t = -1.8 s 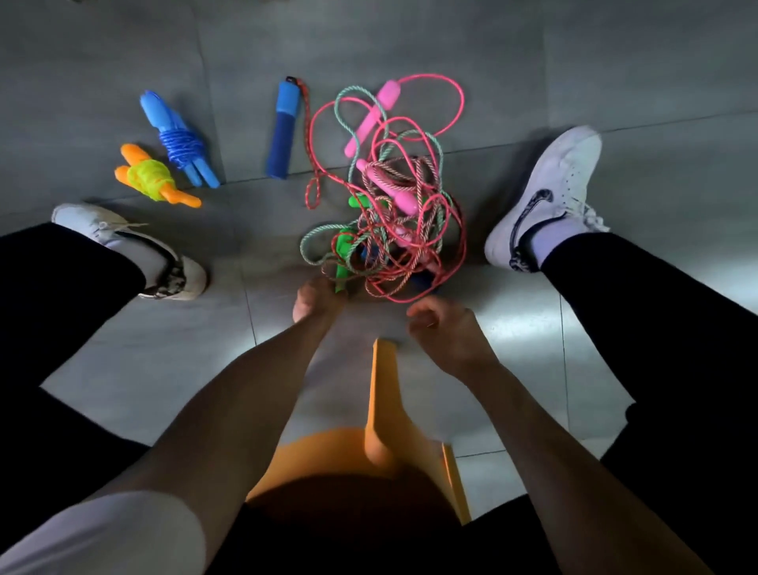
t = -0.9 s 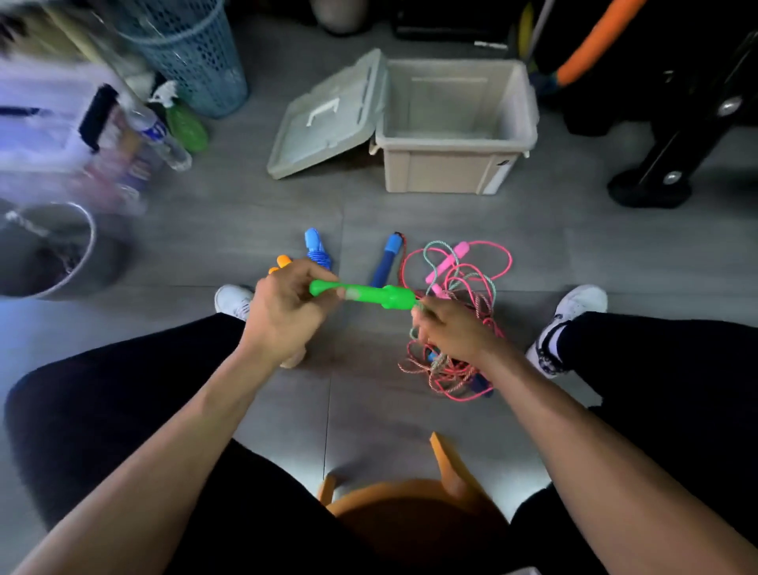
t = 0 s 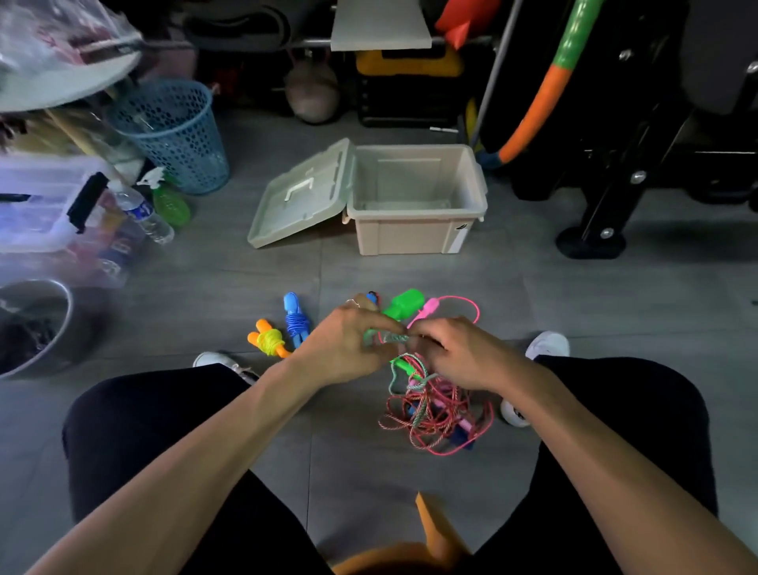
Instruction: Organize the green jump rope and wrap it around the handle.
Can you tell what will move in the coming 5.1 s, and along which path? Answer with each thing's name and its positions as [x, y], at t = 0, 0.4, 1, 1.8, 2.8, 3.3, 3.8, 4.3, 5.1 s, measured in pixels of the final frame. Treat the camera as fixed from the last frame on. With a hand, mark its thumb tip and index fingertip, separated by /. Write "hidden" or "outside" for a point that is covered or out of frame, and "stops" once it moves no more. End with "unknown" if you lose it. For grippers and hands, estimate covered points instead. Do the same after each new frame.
green jump rope: [399, 332] [393, 309] [403, 281] [377, 299] [411, 291] [403, 291] [410, 286] [407, 294] [417, 294]
left hand: [398, 348]/[404, 331] [344, 297]/[347, 296] [396, 287]/[397, 284] [363, 298]/[384, 282] [419, 306]/[423, 288] [373, 301]/[374, 303] [402, 290]/[409, 287] [408, 316]/[409, 299] [419, 314]/[422, 302]
right hand: [410, 338]/[416, 354] [445, 342]/[455, 365] [420, 283]/[438, 309] [429, 296]/[435, 313] [433, 288]/[443, 307] [444, 282]/[442, 305] [432, 301]/[439, 323] [437, 288]/[436, 307] [446, 298]/[440, 311]

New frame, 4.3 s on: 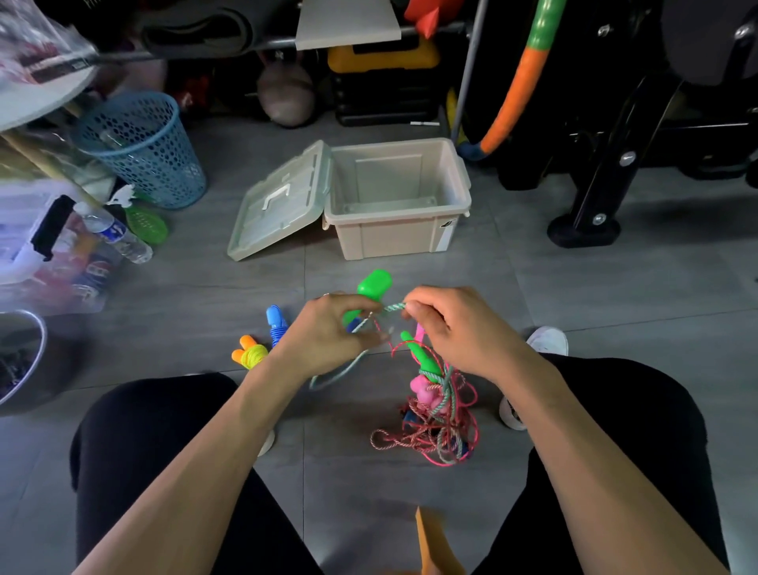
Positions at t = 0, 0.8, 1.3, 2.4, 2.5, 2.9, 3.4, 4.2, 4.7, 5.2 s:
green jump rope: [379, 308] [389, 308] [365, 298] [357, 313] [379, 303] [391, 314] [371, 355] [364, 300] [393, 310] [338, 284]
tangle of pink and red jump ropes: [434, 405] [433, 409] [426, 403] [428, 392] [426, 395] [429, 397] [425, 392] [429, 389] [425, 396] [432, 398]
left hand: [382, 332]/[382, 313] [391, 330]/[394, 317] [334, 289]/[339, 292] [366, 335]/[363, 315] [390, 338]/[391, 317] [384, 329]/[381, 338] [371, 343]/[371, 343] [352, 306]/[356, 322] [394, 327]/[397, 313] [311, 284]/[316, 286]
right hand: [408, 302]/[410, 322] [420, 312]/[415, 326] [435, 338]/[434, 351] [409, 326]/[418, 344] [403, 331]/[408, 349] [414, 342]/[420, 354] [427, 337]/[421, 341] [438, 327]/[446, 338] [411, 319]/[413, 330] [432, 311]/[450, 335]

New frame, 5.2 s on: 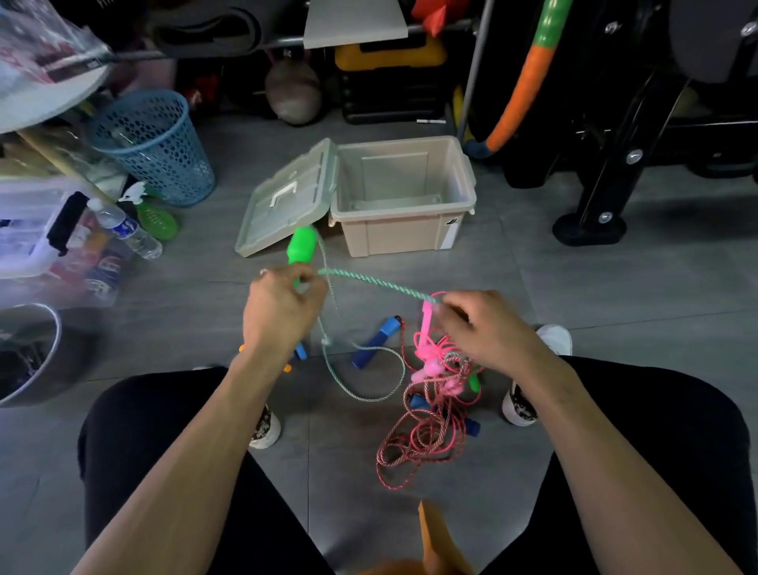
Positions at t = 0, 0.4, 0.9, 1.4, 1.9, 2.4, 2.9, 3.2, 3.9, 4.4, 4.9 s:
green jump rope: [343, 279] [388, 305] [336, 281] [390, 302] [360, 282] [398, 318] [367, 287] [372, 299] [380, 318] [382, 310] [387, 299]
tangle of pink and red jump ropes: [435, 391] [423, 402] [432, 392] [427, 396] [427, 380] [416, 387] [397, 365] [401, 373] [413, 377] [414, 372] [407, 375]
left hand: [317, 278]/[322, 280] [388, 311]/[390, 306] [318, 303]/[320, 314] [388, 315]/[390, 315] [347, 281]/[351, 287] [398, 333]/[399, 327] [361, 290]/[363, 305] [362, 296]/[364, 307] [399, 336]/[371, 336] [382, 330]/[366, 336] [366, 327]/[359, 330]
right hand: [435, 306]/[453, 329] [403, 316]/[420, 334] [419, 314]/[437, 338] [402, 319]/[421, 341] [419, 314]/[424, 327] [406, 330]/[408, 335] [405, 333]/[409, 291] [397, 333]/[398, 310] [419, 319]/[431, 325] [428, 335]/[441, 308] [430, 308]/[445, 305]

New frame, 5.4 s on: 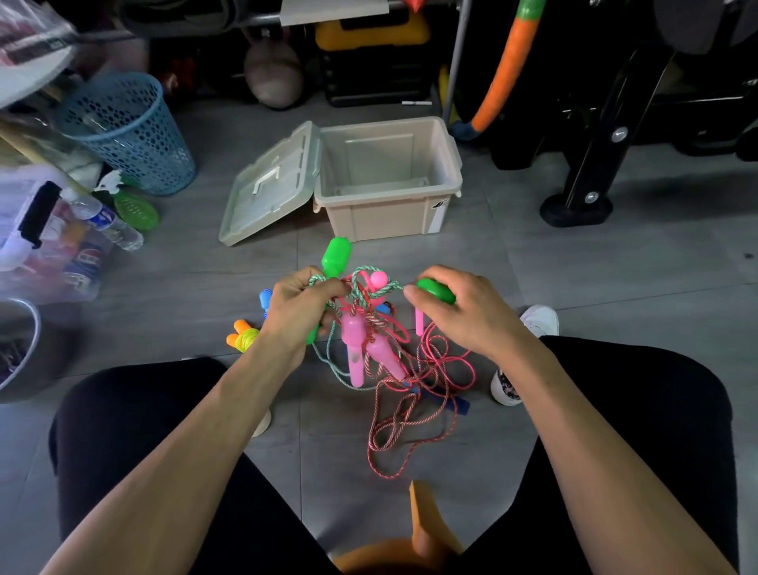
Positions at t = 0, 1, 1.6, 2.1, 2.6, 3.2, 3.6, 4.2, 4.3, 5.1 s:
green jump rope: [359, 279] [374, 296] [400, 308] [367, 306] [338, 284] [344, 280] [348, 328] [331, 331] [330, 340] [330, 323]
tangle of pink and red jump ropes: [388, 358] [393, 366] [406, 379] stops
left hand: [347, 287]/[328, 296] [367, 309]/[336, 309] [400, 312]/[388, 327] [344, 289]/[340, 304] [320, 254]/[323, 273] [332, 261]/[339, 280] [342, 330]/[348, 331] [315, 356]/[315, 330] [304, 359]/[312, 333] [317, 331]/[324, 332]
right hand: [407, 288]/[419, 297] [391, 313]/[405, 308] [397, 321]/[408, 311] [417, 324]/[447, 325] [459, 331]/[465, 330] [377, 331]/[373, 339] [435, 334]/[432, 339] [374, 336]/[361, 306] [361, 342]/[340, 313] [370, 344]/[389, 356]

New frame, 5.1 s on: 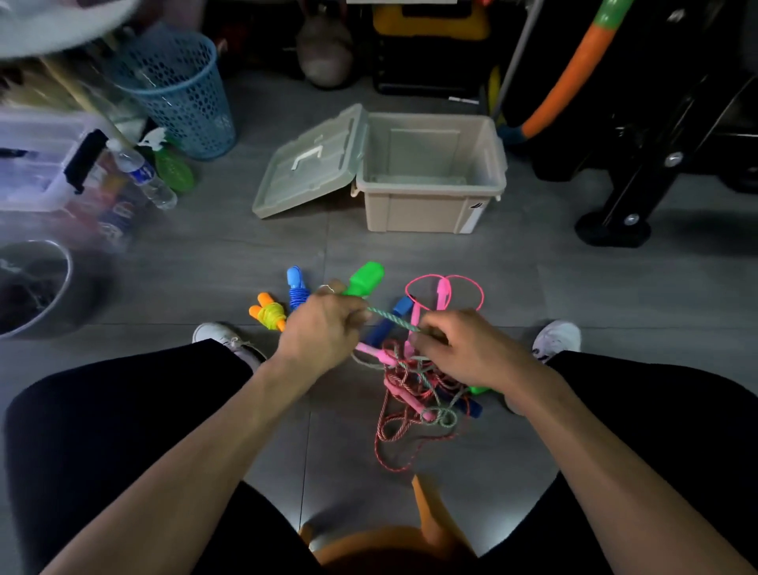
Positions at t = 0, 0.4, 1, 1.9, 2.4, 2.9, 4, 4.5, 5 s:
green jump rope: [373, 306] [413, 297] [418, 289] [417, 304] [419, 308] [442, 291] [433, 296] [426, 304] [409, 308]
left hand: [359, 312]/[364, 315] [411, 336]/[413, 320] [406, 305]/[404, 308] [407, 318]/[399, 291] [416, 326]/[413, 306] [440, 326]/[435, 317] [434, 330]/[430, 315] [432, 334]/[428, 311] [417, 328]/[411, 305]
right hand: [412, 332]/[429, 347] [420, 316]/[428, 334] [430, 307]/[441, 320] [480, 295]/[488, 311] [464, 311]/[475, 326] [449, 300]/[456, 320] [440, 307]/[445, 322] [461, 309]/[466, 324] [460, 320]/[464, 333]

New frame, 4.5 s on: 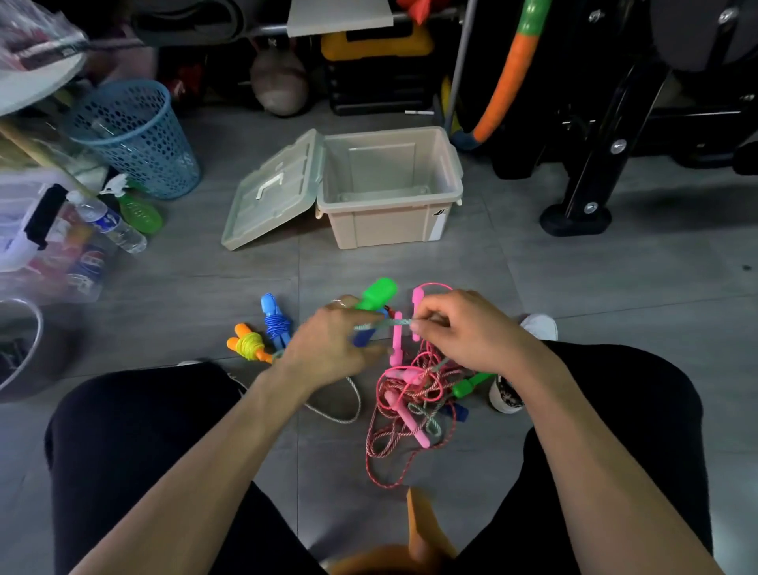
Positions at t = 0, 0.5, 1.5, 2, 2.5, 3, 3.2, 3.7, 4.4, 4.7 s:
green jump rope: [379, 320] [364, 326] [348, 340] [347, 324] [350, 299] [353, 334] [379, 338] [351, 325] [348, 333] [344, 334]
tangle of pink and red jump ropes: [412, 385] [412, 385] [412, 385] [412, 385] [411, 390] [407, 396] [411, 402] [413, 386] [413, 390] [413, 399]
left hand: [389, 349]/[385, 326] [376, 343]/[370, 321] [325, 337]/[323, 325] [305, 323]/[307, 317] [318, 287]/[328, 307] [369, 346]/[357, 323] [390, 357]/[383, 352] [351, 309]/[352, 329] [351, 303]/[358, 324] [347, 308]/[352, 323]
right hand: [411, 321]/[417, 335] [412, 332]/[418, 344] [428, 329]/[432, 344] [425, 326]/[433, 339] [415, 329]/[437, 344] [398, 343]/[411, 356] [391, 341]/[401, 356] [414, 344]/[425, 347] [416, 347]/[421, 340] [400, 356]/[409, 357]

